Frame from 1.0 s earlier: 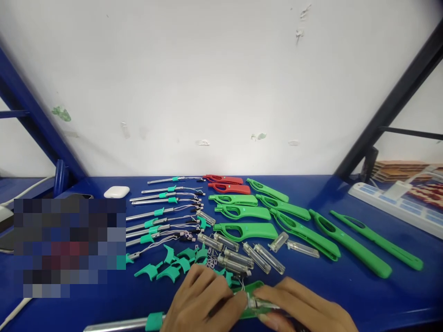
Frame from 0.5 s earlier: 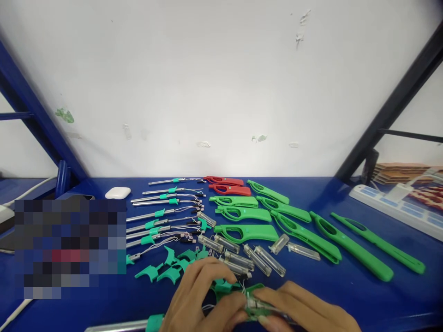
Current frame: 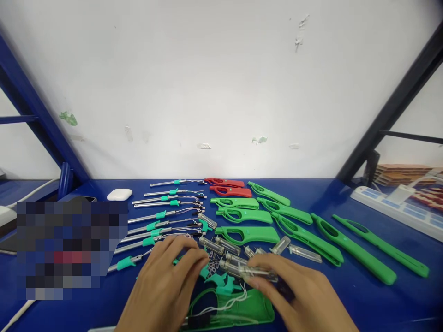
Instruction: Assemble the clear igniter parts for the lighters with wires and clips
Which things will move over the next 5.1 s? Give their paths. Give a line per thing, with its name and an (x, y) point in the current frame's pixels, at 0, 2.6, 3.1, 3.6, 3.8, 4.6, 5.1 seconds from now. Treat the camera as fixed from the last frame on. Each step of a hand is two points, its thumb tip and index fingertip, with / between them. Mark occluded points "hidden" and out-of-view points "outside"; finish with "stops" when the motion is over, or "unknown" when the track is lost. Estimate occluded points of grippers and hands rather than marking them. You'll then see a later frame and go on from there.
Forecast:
metal lighter nozzle with teal collar and white wires: (111, 329) (184, 231) (177, 235) (190, 250) (191, 251) (190, 255) (196, 257)
small dark-handled screwdriver: (284, 290) hidden hidden hidden (261, 281) (272, 281) (275, 275)
left hand: (200, 258)/(209, 262) (190, 232)/(210, 218) (189, 230)/(203, 221) (200, 245)/(218, 232) (201, 252)/(214, 236) (208, 246)/(218, 239) (220, 246)/(223, 249)

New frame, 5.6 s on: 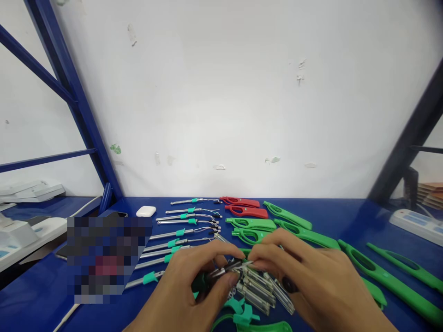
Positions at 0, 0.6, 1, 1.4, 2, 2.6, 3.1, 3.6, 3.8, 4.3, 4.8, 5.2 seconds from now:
metal lighter nozzle with teal collar and white wires: (215, 274) (216, 273) (217, 275) (215, 280) (216, 278) (223, 277) (219, 269) (219, 271) (217, 273) (218, 274) (221, 276) (221, 277)
left hand: (233, 269)/(238, 259) (226, 272)/(241, 255) (230, 269)/(249, 253) (229, 271)/(252, 253) (232, 262)/(256, 251) (233, 271)/(258, 256) (236, 272)/(241, 262) (232, 269)/(242, 255) (238, 268)/(246, 256) (234, 270)/(248, 257) (230, 274)/(243, 253) (235, 278)/(246, 258)
right hand: (266, 259)/(255, 262) (263, 264)/(254, 261) (258, 261)/(255, 264) (261, 256)/(256, 264) (267, 261)/(254, 263) (262, 260)/(251, 264) (259, 264)/(246, 263) (267, 259)/(250, 261) (274, 257)/(252, 259) (277, 253)/(253, 257) (275, 257)/(253, 261) (255, 266)/(255, 266)

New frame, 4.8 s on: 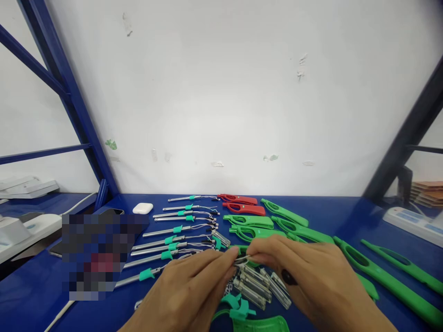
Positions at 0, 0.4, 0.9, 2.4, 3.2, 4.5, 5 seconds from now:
metal lighter nozzle with teal collar and white wires: (219, 273) (218, 274) (219, 275) (221, 270) (215, 268) (197, 271) (197, 274)
small dark-handled screwdriver: (289, 277) (289, 282) (289, 281) (289, 295) (292, 308) (291, 304) (287, 302)
left hand: (228, 271)/(240, 250) (233, 275)/(244, 255) (237, 275)/(248, 256) (229, 272)/(234, 249) (224, 263)/(233, 256) (223, 271)/(235, 267) (221, 265)/(234, 263)
right hand: (272, 254)/(251, 258) (253, 262)/(253, 263) (258, 256)/(255, 264) (254, 264)/(245, 266) (264, 277)/(237, 257) (268, 263)/(237, 259) (265, 262)/(241, 262)

